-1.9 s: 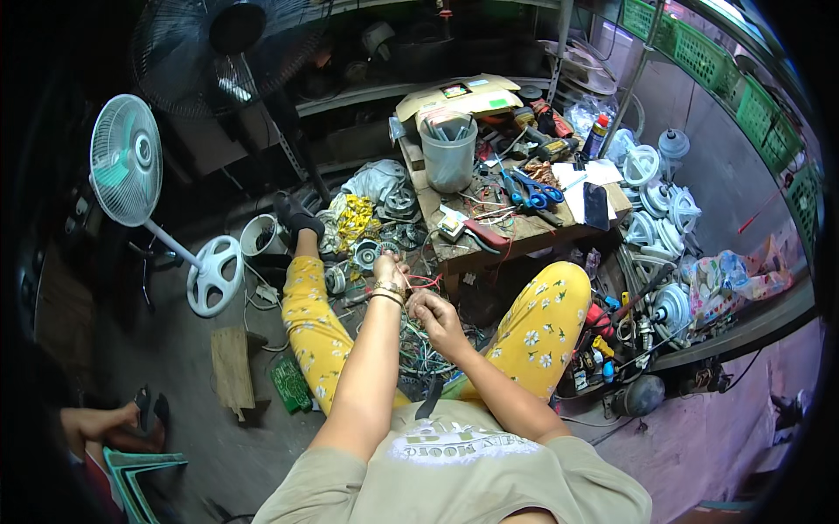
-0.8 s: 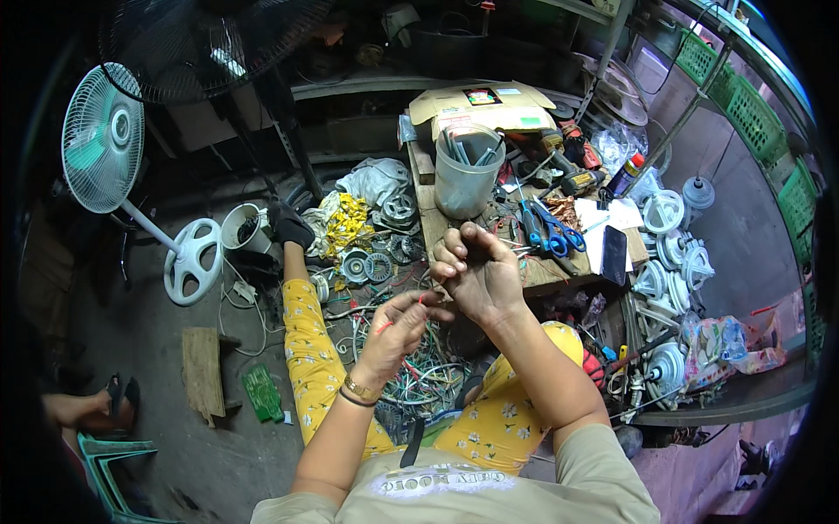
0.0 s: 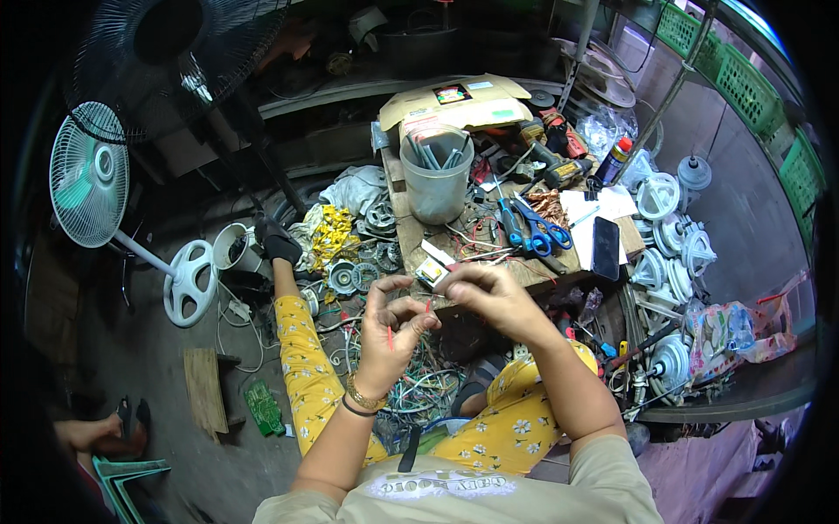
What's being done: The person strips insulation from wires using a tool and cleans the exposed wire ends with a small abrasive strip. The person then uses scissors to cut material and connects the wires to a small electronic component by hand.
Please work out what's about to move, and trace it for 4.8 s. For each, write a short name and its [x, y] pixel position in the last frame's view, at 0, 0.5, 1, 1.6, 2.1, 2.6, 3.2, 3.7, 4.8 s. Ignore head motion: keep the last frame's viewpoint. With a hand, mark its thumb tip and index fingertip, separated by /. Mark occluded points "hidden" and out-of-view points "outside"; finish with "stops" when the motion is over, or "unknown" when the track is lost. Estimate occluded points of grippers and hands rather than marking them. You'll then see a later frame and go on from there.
red-handled knife: [443, 258] [443, 258] [443, 258] [443, 258] [443, 258] [443, 258] [476, 247] [493, 254] [456, 300]
red insulated wire: [409, 321] [409, 330] [423, 316] [427, 310] [391, 289] [414, 282] [417, 287] [446, 304] [456, 290]
left hand: [433, 316]/[407, 281] [426, 305]/[433, 305] [430, 293]/[434, 298] [428, 311]/[429, 310] [389, 295]/[393, 291] [410, 289]/[412, 294] [413, 296]/[416, 296] [452, 301]/[452, 299] [449, 303]/[453, 294]
right hand: [450, 290]/[443, 290] [432, 300]/[438, 293] [444, 287]/[442, 286] [598, 227]/[633, 217] [596, 245]/[632, 231] [492, 253]/[491, 240] [474, 258]/[472, 243] [460, 274]/[466, 271] [462, 303]/[459, 287]

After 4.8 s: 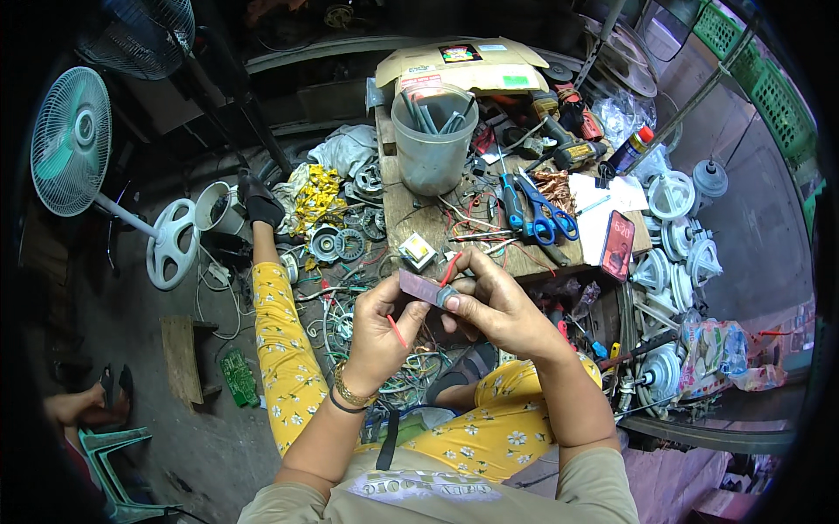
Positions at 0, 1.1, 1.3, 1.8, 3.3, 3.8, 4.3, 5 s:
red-handled knife: [438, 295] [548, 234] [469, 285] [453, 301] [528, 269] [492, 290] [497, 301] [535, 283]
red insulated wire: [439, 283] [435, 312] [434, 302] [446, 304] [453, 316] [448, 308] [442, 335] [408, 289]
left hand: [429, 298]/[435, 287] [430, 316]/[434, 313] [441, 303]/[440, 297] [440, 311]/[440, 297] [445, 321]/[443, 316] [446, 300]/[437, 295] [453, 305]/[450, 302] [436, 278]/[437, 280]
right hand: [445, 300]/[442, 280] [527, 240]/[516, 226] [474, 292]/[464, 258] [461, 309]/[455, 291] [489, 287]/[489, 253] [461, 307]/[460, 295] [508, 240]/[496, 244] [506, 278]/[498, 253]

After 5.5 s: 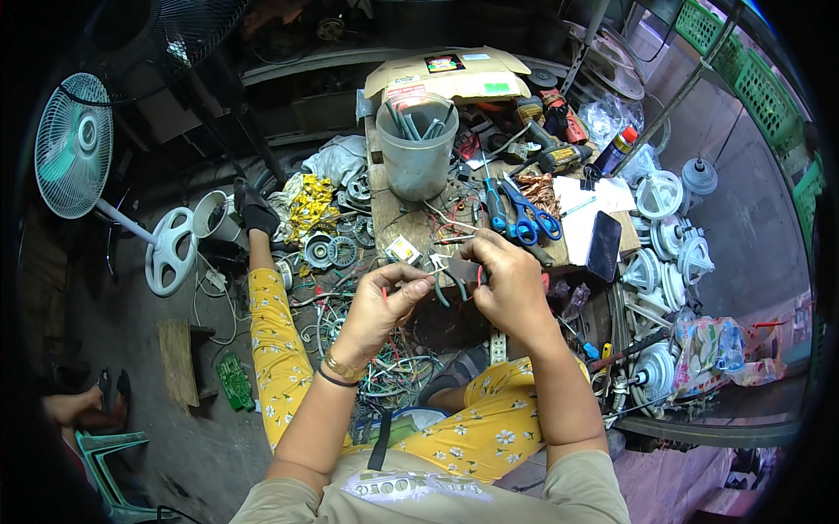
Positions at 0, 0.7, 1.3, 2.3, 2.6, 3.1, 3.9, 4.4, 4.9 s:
red-handled knife: [481, 275] [460, 279] [484, 269] [463, 282] [450, 298] [504, 266] [442, 300] [464, 298] [439, 331]
red insulated wire: [409, 283] [404, 284] [425, 285] [411, 283] [404, 288] [394, 299] [391, 305] [375, 310] [313, 232]
left hand: [429, 285]/[430, 284] [413, 259]/[409, 262] [425, 274]/[432, 264] [414, 284]/[416, 282] [419, 287]/[418, 281] [414, 298]/[421, 299] [399, 289]/[407, 279] [399, 302]/[400, 304] [385, 280]/[403, 264]
right hand: [475, 274]/[468, 257] [423, 289]/[425, 285] [447, 265]/[446, 263] [442, 290]/[430, 261] [447, 286]/[438, 274] [441, 297]/[434, 288] [428, 287]/[428, 279] [428, 304]/[422, 287] [420, 280]/[417, 299]

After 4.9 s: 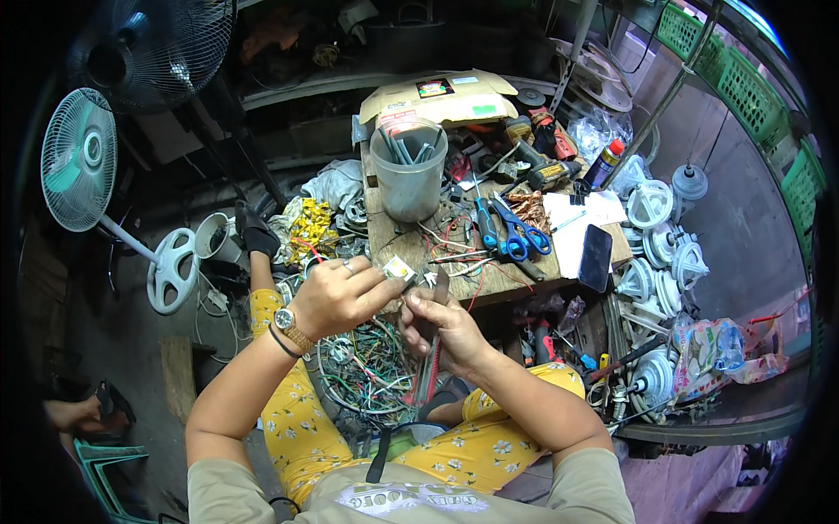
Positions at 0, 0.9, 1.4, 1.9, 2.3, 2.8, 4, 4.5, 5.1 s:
red-handled knife: [431, 343] [480, 285] [485, 259] [454, 289] [440, 323] [468, 295] [412, 299] stops
red insulated wire: [312, 252] [370, 203] [398, 147] [430, 292] [395, 335] [424, 310] [432, 287] [427, 288] [422, 281]
left hand: [380, 296]/[396, 281] [391, 179]/[398, 170] [396, 141]/[390, 130] [429, 289]/[422, 258] [397, 342]/[395, 340] [409, 330]/[411, 329] [405, 311]/[398, 311] [403, 320]/[396, 315] [399, 311]/[396, 311]
right hand: [412, 295]/[410, 313] [462, 261]/[457, 251] [495, 244]/[493, 226] [432, 305]/[437, 286] [402, 331]/[408, 326] [440, 280]/[439, 287] [418, 307]/[412, 299] [416, 305]/[416, 301] [418, 303]/[416, 285]

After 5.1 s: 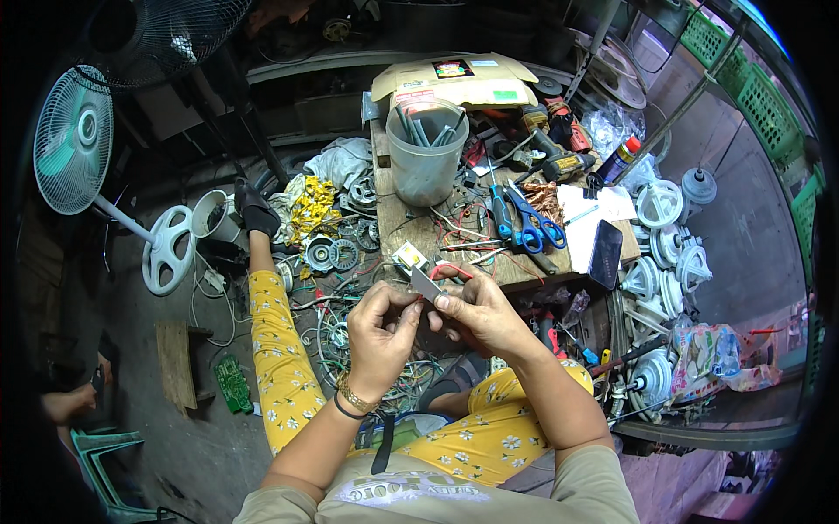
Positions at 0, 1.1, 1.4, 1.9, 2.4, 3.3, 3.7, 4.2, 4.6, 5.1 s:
red-handled knife: [431, 290] [476, 287] [428, 293] [431, 295] [428, 294] [458, 279] [518, 268] [499, 275] [457, 294] [452, 298]
red insulated wire: [440, 272] [423, 274] [449, 274] [451, 278] [447, 282] [441, 301] [420, 299] [423, 313] [439, 276] [450, 286]
left hand: [416, 303]/[412, 303] [408, 295]/[403, 291] [421, 302]/[412, 302] [423, 306]/[417, 305] [419, 316]/[413, 312] [416, 330]/[411, 328] [397, 324]/[389, 328] [420, 333]/[416, 324] [430, 294]/[432, 297] [437, 304]/[438, 297]
right hand: [438, 296]/[434, 276] [480, 265]/[462, 251] [435, 297]/[429, 284] [437, 301]/[433, 287] [437, 297]/[433, 287] [465, 282]/[460, 274] [513, 245]/[506, 232] [465, 283]/[468, 280] [455, 299]/[458, 267] [450, 305]/[456, 284]

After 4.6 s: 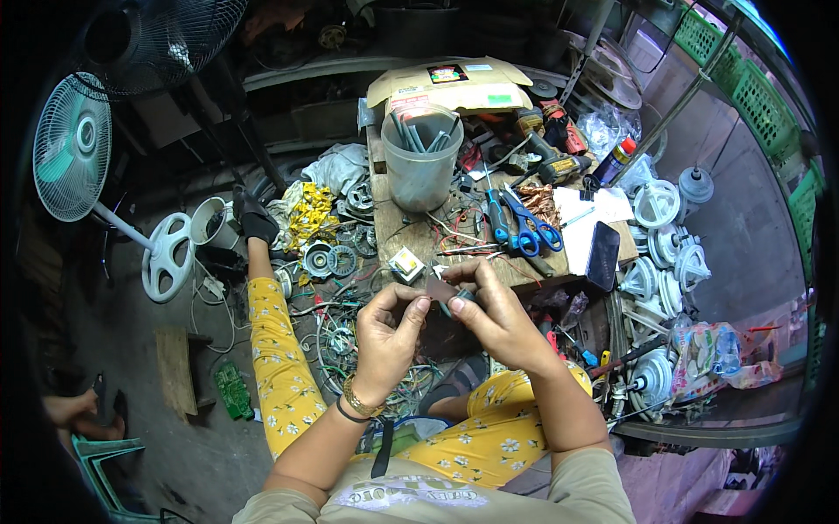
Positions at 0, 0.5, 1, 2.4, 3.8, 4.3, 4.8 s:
red-handled knife: [452, 299] [448, 303] [444, 308] [447, 308] [495, 308] [483, 310] [481, 306]
red insulated wire: [434, 282] [445, 291] [446, 302] [444, 298] [449, 314] [442, 311] [436, 306]
left hand: [426, 299]/[427, 302] [433, 309]/[434, 302] [439, 319]/[439, 309] [433, 310]/[437, 301] [444, 317]/[439, 314] [441, 312]/[433, 303] [419, 298]/[419, 299]
right hand: [450, 304]/[453, 273] [446, 310]/[451, 289] [445, 319]/[449, 297] [441, 321]/[455, 285] [457, 309]/[454, 309] [452, 302]/[450, 307] [454, 289]/[449, 293]

